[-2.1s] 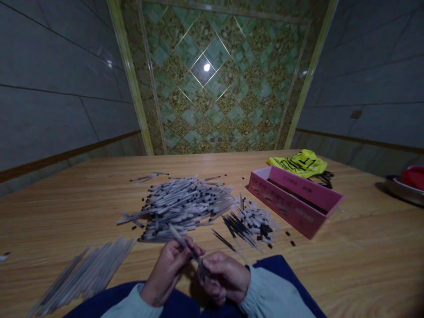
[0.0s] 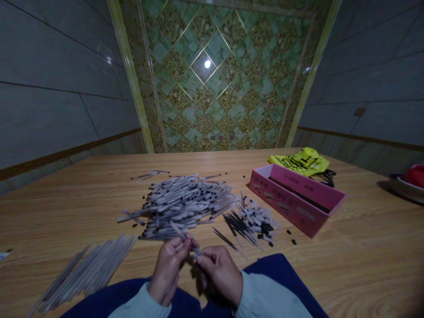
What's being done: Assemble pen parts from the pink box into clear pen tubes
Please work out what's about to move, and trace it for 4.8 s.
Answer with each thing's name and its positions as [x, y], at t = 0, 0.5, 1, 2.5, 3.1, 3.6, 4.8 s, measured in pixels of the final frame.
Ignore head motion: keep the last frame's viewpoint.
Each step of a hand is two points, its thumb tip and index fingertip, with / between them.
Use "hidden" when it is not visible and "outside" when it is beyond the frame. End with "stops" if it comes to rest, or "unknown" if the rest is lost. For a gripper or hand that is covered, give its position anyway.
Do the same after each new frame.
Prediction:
left hand: [195, 240]/[194, 242] [193, 241]/[192, 241] [187, 236]/[187, 239] [194, 239]/[195, 235] [191, 236]/[191, 236] stops
right hand: [196, 255]/[200, 274] [201, 247]/[197, 274] [200, 263]/[206, 275] [211, 240]/[215, 249] [205, 247]/[208, 250] [204, 247]/[207, 256] [204, 251]/[205, 252]

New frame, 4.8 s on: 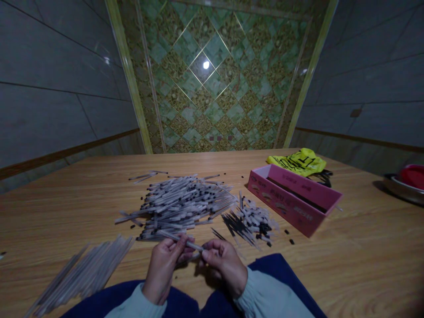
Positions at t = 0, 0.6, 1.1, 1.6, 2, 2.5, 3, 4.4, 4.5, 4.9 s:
translucent grey pen: [182, 241] [180, 240] [110, 257] hidden hidden hidden hidden hidden hidden hidden
translucent grey pen: hidden [177, 263] [175, 265] [175, 265] [176, 264] [179, 247] [183, 248] [186, 249] [186, 251] [184, 253]
left hand: [189, 235]/[189, 238] [183, 234]/[185, 238] [120, 239]/[116, 243] [134, 232]/[133, 232] [175, 268]/[178, 259] [182, 248]/[188, 246] [187, 250]/[194, 249] [191, 252]/[195, 248] [189, 252]/[195, 250] [197, 250]/[188, 269]
right hand: [203, 252]/[203, 253] [197, 266]/[204, 272] [233, 237]/[233, 242] [246, 221]/[248, 219] [251, 218]/[251, 210] [249, 219]/[248, 206] [199, 251]/[201, 262] [204, 244]/[207, 258] [204, 246]/[206, 259] [209, 258]/[202, 257]

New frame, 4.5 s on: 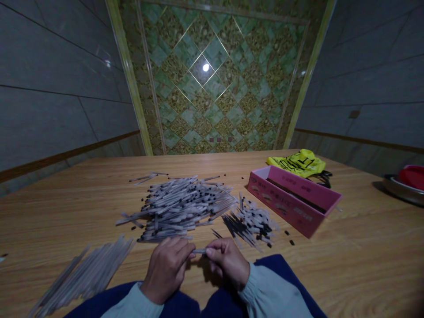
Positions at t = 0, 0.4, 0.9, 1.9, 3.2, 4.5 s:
translucent grey pen: [186, 252] [185, 254] [172, 243] [181, 243] stops
left hand: [190, 254]/[195, 252] [197, 251]/[189, 270] [175, 233]/[177, 231] [182, 236]/[177, 233] stops
right hand: [204, 247]/[206, 260] [210, 258]/[202, 258] [250, 213]/[247, 212] [199, 250]/[199, 267] [200, 251]/[199, 264] [197, 257]/[201, 258]

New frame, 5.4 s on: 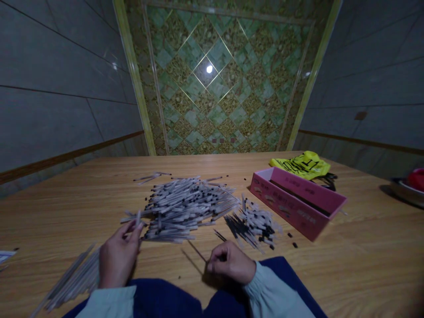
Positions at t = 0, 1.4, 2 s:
translucent grey pen: hidden [163, 247] [200, 252]
left hand: [142, 225]/[139, 222] [171, 244]/[174, 246] [197, 257]/[207, 253]
right hand: [209, 267]/[211, 272] [240, 224]/[237, 219] [211, 255]/[218, 266]

